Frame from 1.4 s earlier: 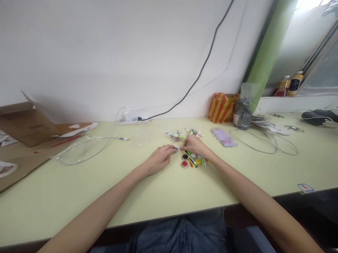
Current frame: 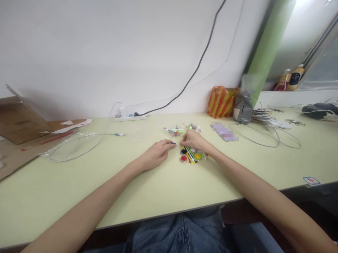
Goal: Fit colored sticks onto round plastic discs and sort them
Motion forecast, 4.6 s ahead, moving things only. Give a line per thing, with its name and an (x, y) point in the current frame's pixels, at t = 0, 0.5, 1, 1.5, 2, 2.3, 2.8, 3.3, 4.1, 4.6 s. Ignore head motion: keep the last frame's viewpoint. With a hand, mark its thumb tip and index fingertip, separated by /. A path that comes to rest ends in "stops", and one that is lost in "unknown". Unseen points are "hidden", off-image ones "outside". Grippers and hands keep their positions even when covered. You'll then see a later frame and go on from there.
blue plastic stick: (188, 153) (186, 149) (184, 140) (178, 139) (178, 141) (178, 142) (171, 138) (172, 143) (172, 144) (169, 144)
left hand: (167, 152)/(178, 147) (167, 152)/(178, 147) (170, 151)/(178, 148) (178, 151)/(170, 151) (175, 149)/(173, 146) (177, 150)/(176, 149) (167, 138)/(163, 147) (165, 142)/(164, 148) stops
right hand: (182, 144)/(185, 146) (179, 140)/(181, 143) (179, 126)/(182, 130) (181, 124)/(180, 130) (179, 127)/(179, 132) (178, 129)/(179, 134) (176, 135)/(179, 132) (180, 141)/(179, 137) (177, 142)/(181, 145) (172, 142)/(184, 143)

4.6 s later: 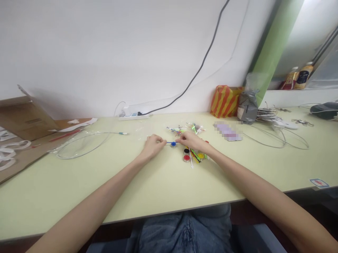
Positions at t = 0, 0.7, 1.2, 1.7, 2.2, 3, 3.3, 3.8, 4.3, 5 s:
black round disc: (186, 151) (186, 151) (186, 151) (186, 151) (177, 151) (172, 149) stops
left hand: (166, 141)/(164, 146) (167, 142)/(165, 145) (167, 142)/(165, 146) (162, 139)/(161, 145) (160, 137)/(161, 136) (175, 150)/(176, 150) stops
right hand: (175, 141)/(187, 142) (175, 142)/(187, 143) (176, 141)/(187, 143) (180, 141)/(185, 144) (178, 147)/(178, 148) (192, 141)/(190, 143) (191, 147)/(190, 147) (191, 148)/(188, 148) (190, 146)/(189, 147) (196, 153)/(193, 154)

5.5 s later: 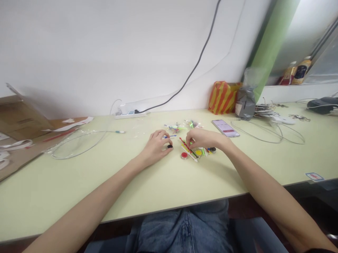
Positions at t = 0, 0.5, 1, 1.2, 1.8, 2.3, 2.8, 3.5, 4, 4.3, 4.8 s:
black plastic stick: (191, 151) (190, 151) (180, 141) (176, 141) (166, 136) (171, 142) (169, 145) (168, 146) (169, 146) (169, 145) (168, 139)
left hand: (171, 148)/(172, 147) (171, 148)/(172, 147) (173, 145)/(174, 135) (173, 148)/(172, 142) (167, 135)/(165, 142) (170, 141)/(157, 148) (168, 144)/(156, 148) (167, 145)/(156, 152) (166, 142)/(158, 151) (166, 142)/(159, 151) (163, 138)/(158, 147)
right hand: (192, 148)/(190, 150) (190, 149)/(189, 149) (181, 137)/(180, 138) (177, 137)/(177, 138) (174, 136)/(173, 137) (174, 138)/(184, 141) (173, 143)/(183, 146) (172, 143)/(182, 148) (173, 142)/(182, 148) (173, 142)/(183, 147) (175, 136)/(179, 141)

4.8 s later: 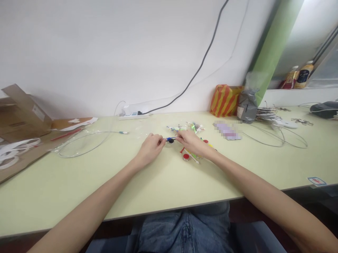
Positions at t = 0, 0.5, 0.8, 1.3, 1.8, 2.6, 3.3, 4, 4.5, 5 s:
red plastic stick: (182, 150) (182, 150) (182, 150) (182, 150) (182, 150) (184, 147) (183, 148) (182, 149) (175, 146) (172, 144)
red round disc: (186, 156) (186, 156) (186, 156) (186, 156) (165, 150) (168, 150) (171, 151) stops
left hand: (166, 139)/(161, 147) (165, 143)/(162, 147) (165, 143)/(162, 147) (165, 144)/(163, 145) (165, 138)/(169, 140) (164, 147)/(158, 151) (171, 150)/(171, 152) (171, 146)/(174, 148) (174, 146)/(171, 148) (172, 140)/(164, 149)
right hand: (177, 138)/(181, 143) (178, 139)/(178, 141) (178, 139)/(178, 142) (180, 146)/(181, 148) (180, 146)/(177, 147) (189, 142)/(187, 144) (188, 143)/(184, 146) (186, 145)/(185, 146) (180, 142)/(179, 144) (174, 141)/(175, 142)

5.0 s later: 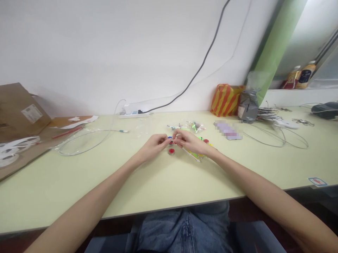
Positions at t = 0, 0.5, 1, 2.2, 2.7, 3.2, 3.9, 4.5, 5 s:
left hand: (172, 139)/(164, 148) (171, 147)/(159, 153) (171, 146)/(159, 152) (167, 145)/(158, 149) (167, 142)/(160, 150) (165, 142)/(158, 151) (165, 142)/(160, 149) (172, 148)/(173, 148) (172, 148)/(173, 148)
right hand: (175, 140)/(175, 141) (175, 149)/(175, 146) (176, 148)/(175, 147) (177, 146)/(176, 148) (178, 142)/(177, 145) (178, 144)/(179, 149) (192, 136)/(193, 138) (194, 139)/(193, 141) (193, 141)/(191, 143)

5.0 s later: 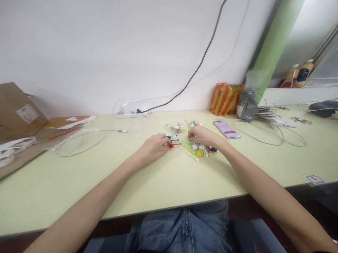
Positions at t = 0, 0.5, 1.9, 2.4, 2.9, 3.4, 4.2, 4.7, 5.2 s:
green round disc: (190, 142) (180, 143) (169, 153) (169, 153) (169, 153) (169, 153) (170, 153) (171, 153) (172, 149)
green plastic stick: (191, 149) hidden (188, 135) (171, 142) (163, 134) (169, 152) (171, 151) (171, 150) (173, 148)
left hand: (171, 148)/(172, 147) (168, 145)/(171, 145) (170, 141)/(169, 144) (174, 147)/(168, 147) (163, 134)/(157, 141) (168, 153)/(154, 159) (172, 152)/(158, 157) (170, 151)/(158, 155) (171, 148)/(163, 156)
right hand: (192, 140)/(190, 142) (181, 143)/(182, 146) (188, 129)/(188, 131) (174, 136)/(173, 138) (171, 134)/(174, 135) (171, 151)/(179, 155) (174, 153)/(181, 155) (175, 151)/(183, 154) (176, 148)/(183, 152)

